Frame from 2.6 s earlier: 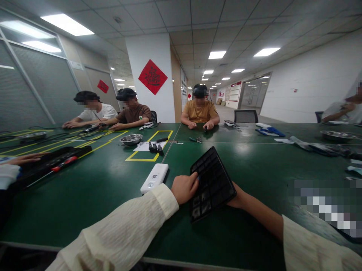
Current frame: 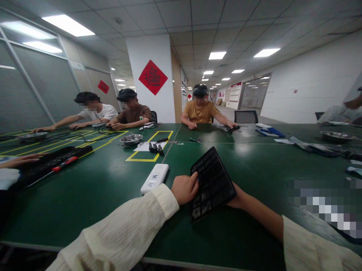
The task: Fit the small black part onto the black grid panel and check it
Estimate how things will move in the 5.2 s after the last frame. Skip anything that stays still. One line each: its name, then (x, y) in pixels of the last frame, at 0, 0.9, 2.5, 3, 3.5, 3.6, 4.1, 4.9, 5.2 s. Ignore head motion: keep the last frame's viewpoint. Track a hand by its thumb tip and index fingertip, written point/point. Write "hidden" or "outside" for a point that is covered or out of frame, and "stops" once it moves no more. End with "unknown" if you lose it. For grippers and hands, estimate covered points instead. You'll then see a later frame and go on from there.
black grid panel: (212, 184) (212, 184) (207, 183) (196, 178) (192, 178) (193, 180) (193, 181) (196, 180) (197, 180)
small black mount part: hidden hidden hidden (207, 172) (205, 162) (204, 162) (198, 165) stops
left hand: (198, 181)/(195, 180) (199, 182)/(195, 183) (197, 178)/(195, 183) (195, 180)/(196, 180) (184, 176)/(180, 174) (175, 168)/(173, 168) (179, 162)/(182, 164) stops
right hand: (213, 195)/(203, 188) (213, 195)/(203, 186) (214, 192)/(208, 174) (211, 173)/(214, 159) (202, 166)/(203, 152) (201, 166)/(200, 153) (194, 169)/(194, 157) (199, 169)/(198, 157) (198, 170)/(196, 159)

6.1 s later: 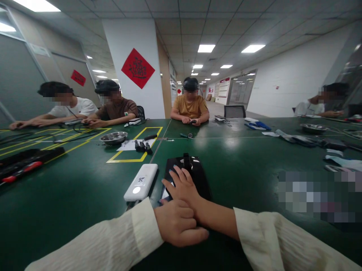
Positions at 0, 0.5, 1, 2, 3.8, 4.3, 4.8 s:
black grid panel: (186, 182) (186, 181) (213, 170) (257, 157) (278, 156) stops
small black mount part: (186, 162) (188, 163) (216, 156) (259, 146) (292, 148) (287, 143) (281, 139)
right hand: (161, 200)/(163, 181) (167, 198)/(161, 192) (195, 180)/(193, 171) (242, 157)/(240, 152) (295, 138)/(289, 140) unknown

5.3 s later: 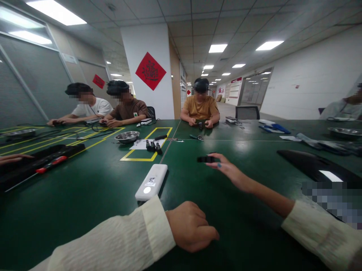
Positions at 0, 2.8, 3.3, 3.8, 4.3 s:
black grid panel: (318, 167) hidden hidden (308, 156) (236, 168)
small black mount part: (208, 162) (171, 197) stops

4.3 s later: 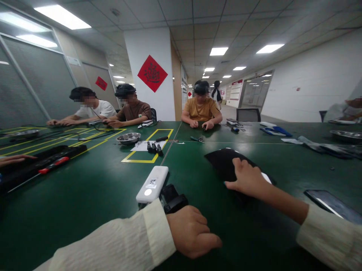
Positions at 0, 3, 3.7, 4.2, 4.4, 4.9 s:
black grid panel: (238, 170) (209, 195) stops
small black mount part: (173, 199) (173, 199) (173, 199) (169, 202) (170, 201) (209, 165)
left hand: (212, 244)/(219, 244) (217, 248)/(215, 247) (216, 250)/(217, 247) (219, 262)/(216, 259) (221, 262)/(216, 259) (220, 260)/(215, 256)

